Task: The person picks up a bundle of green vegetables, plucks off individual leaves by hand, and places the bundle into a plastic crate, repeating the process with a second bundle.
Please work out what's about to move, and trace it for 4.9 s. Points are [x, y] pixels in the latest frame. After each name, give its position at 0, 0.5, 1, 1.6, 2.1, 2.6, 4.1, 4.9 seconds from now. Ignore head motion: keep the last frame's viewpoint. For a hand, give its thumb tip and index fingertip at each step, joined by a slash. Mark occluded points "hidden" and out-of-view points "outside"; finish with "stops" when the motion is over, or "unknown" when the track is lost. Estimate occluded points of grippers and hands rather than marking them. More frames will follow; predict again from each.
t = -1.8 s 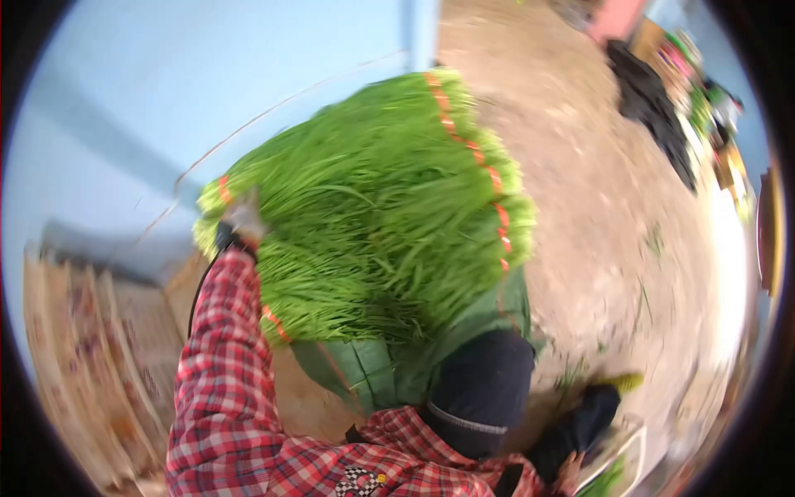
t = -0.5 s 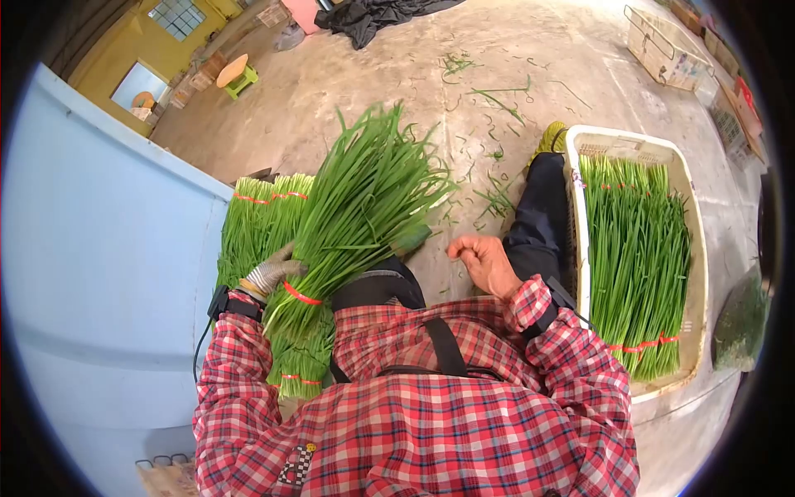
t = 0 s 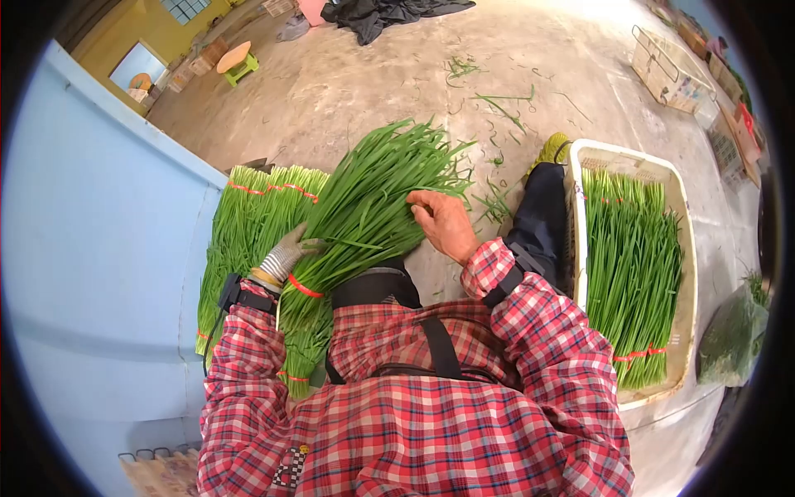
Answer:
bundle of green chives with red band: [358, 224] [348, 214] [343, 203] [343, 194] [327, 199] stops
left hand: [318, 245]/[311, 220] [317, 238]/[301, 210] [312, 235]/[288, 196] [312, 233]/[289, 196] [312, 239]/[278, 197] [293, 215]/[283, 197] [302, 210]/[282, 190] [316, 225]/[279, 184]
right hand: [417, 213]/[411, 201] [379, 198]/[380, 182] [387, 218]/[380, 208] [446, 112]/[440, 99] [395, 154]/[391, 151] [485, 119]/[484, 111] [338, 194]/[348, 185] [412, 172]/[406, 156]

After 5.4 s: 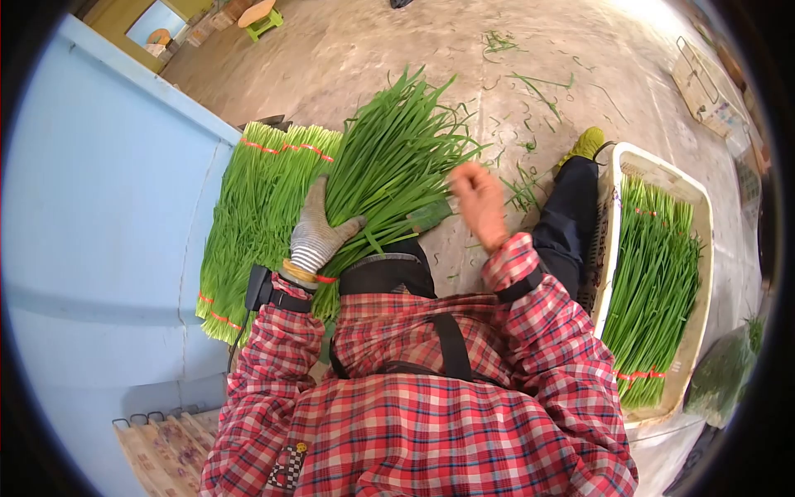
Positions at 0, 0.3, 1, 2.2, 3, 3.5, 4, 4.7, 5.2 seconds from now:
bundle of green chives with red band: [373, 189] [375, 190] [373, 192] [374, 193] [351, 191] [356, 195] [368, 199] [352, 197] [337, 181]
left hand: [360, 222]/[320, 178] [364, 220]/[323, 174] [359, 212]/[327, 174] [346, 195]/[326, 177] [308, 199]/[321, 194] [319, 204]/[318, 195] [326, 216]/[324, 201] [308, 211]/[312, 204] [298, 202]/[294, 186]
right hand: [445, 189]/[448, 189] [426, 188]/[427, 174] [395, 199]/[393, 189] [395, 235]/[397, 224] [396, 255]/[390, 235] [383, 238]/[385, 230] [517, 136]/[516, 137] [397, 280]/[385, 238] [387, 251]/[369, 210]

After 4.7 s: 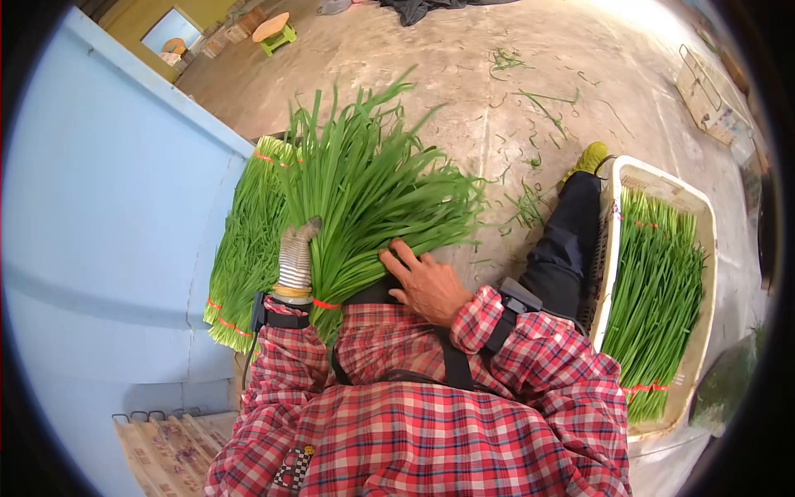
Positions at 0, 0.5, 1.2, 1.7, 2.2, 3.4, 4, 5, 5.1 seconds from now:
bundle of green chives with red band: [358, 211] [343, 196] [381, 220] [376, 224] [365, 226] [312, 227] [240, 222] [266, 239] [267, 248]
left hand: [315, 224]/[320, 217] [306, 215]/[303, 199] [373, 284]/[373, 241] [366, 288]/[362, 251] [375, 303]/[369, 271] [243, 252]/[266, 214] [150, 236]/[168, 186] [167, 234]/[178, 194] [163, 238]/[174, 200]
right hand: [397, 291]/[387, 251] [389, 263]/[372, 224] [505, 299]/[500, 282] [506, 295]/[499, 283] [349, 274]/[325, 248] [353, 280]/[328, 246] [387, 229]/[384, 213] [419, 226]/[418, 218] [465, 176]/[465, 162]

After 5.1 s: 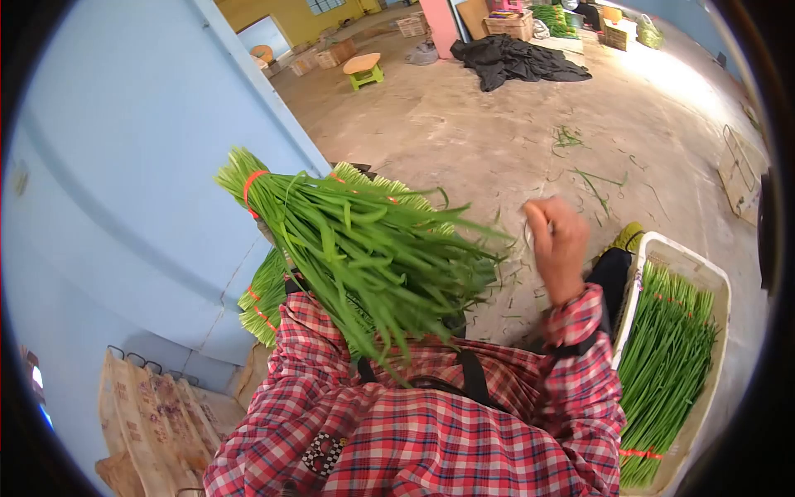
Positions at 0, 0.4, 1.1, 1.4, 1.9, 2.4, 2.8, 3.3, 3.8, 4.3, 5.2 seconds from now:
bundle of green chives with red band: [345, 246] [346, 241] [337, 230] [327, 231] [374, 207] [682, 240] hidden [703, 364] [702, 335] [695, 339] [694, 360]
left hand: [255, 207]/[274, 180] [284, 204]/[313, 179] [257, 220]/[273, 197] [240, 235]/[251, 216] [322, 171]/[334, 150] [634, 266]/[655, 168] [646, 311]/[678, 276] [617, 372]/[633, 353] [626, 368]/[637, 349] unknown
right hand: [526, 213]/[527, 202] [393, 243]/[383, 231] [576, 202]/[573, 193] [578, 250]/[576, 241] [420, 243]/[458, 171] [629, 226]/[674, 175] unknown

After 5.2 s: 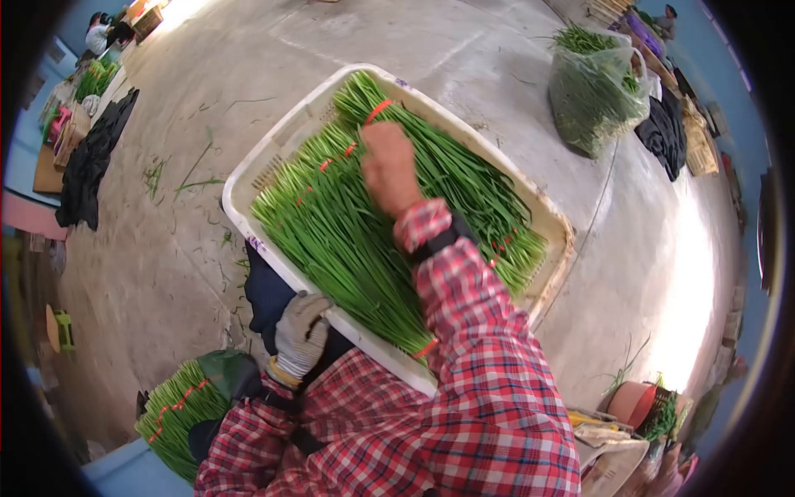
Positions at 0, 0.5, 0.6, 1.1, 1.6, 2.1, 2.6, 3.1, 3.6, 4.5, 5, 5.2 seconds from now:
bundle of green chives with red band: hidden hidden hidden hidden [268, 484] [268, 484] [276, 487] [273, 494] [237, 481] [209, 412] stops
left hand: [326, 324]/[331, 306] [188, 435]/[180, 423] [195, 474]/[186, 466] [246, 467]/[238, 458] [290, 495]/[290, 493] outside outside outside outside [203, 468]/[206, 459] [202, 472]/[207, 466] [201, 473]/[207, 467]
right hand: [364, 162]/[360, 136] [258, 357]/[257, 349] [258, 347]/[246, 337] [273, 337]/[272, 330] [268, 273]/[270, 248] [262, 291]/[268, 263] [259, 292]/[261, 265] [258, 302]/[258, 275] [257, 364]/[242, 358] [251, 458]/[244, 459] [190, 461]/[179, 452] [184, 465]/[179, 459]

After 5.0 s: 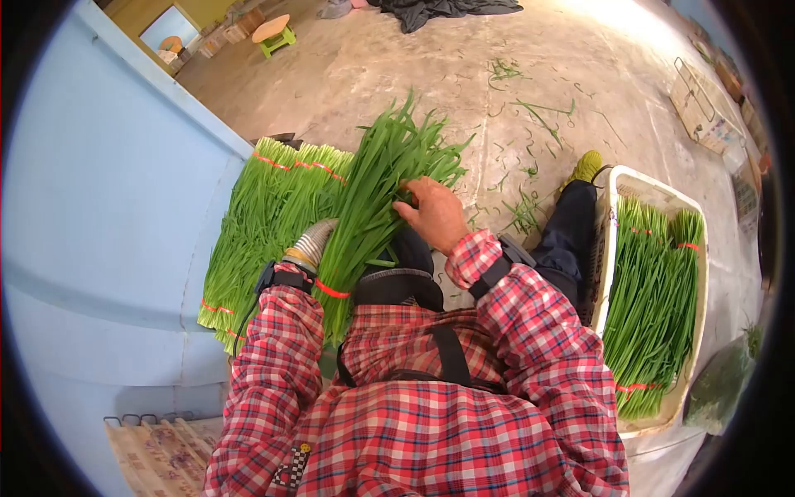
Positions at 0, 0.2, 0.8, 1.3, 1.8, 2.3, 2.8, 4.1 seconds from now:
bundle of green chives with red band: [369, 211] [369, 213] [353, 210] [353, 213] [354, 213] [350, 213] [345, 218] [351, 207]
left hand: [338, 219]/[349, 224] [335, 219]/[346, 225] [322, 218]/[337, 221] [321, 218]/[334, 224] [322, 217]/[335, 222] [318, 216]/[333, 221] [314, 218]/[328, 224] [311, 215]/[314, 210]
right hand: [402, 205]/[405, 188] [388, 197]/[394, 190] [503, 176]/[500, 173] [425, 175]/[426, 163] [422, 183]/[423, 173] [467, 190]/[461, 183] [415, 223]/[410, 219] [390, 283]/[377, 239]

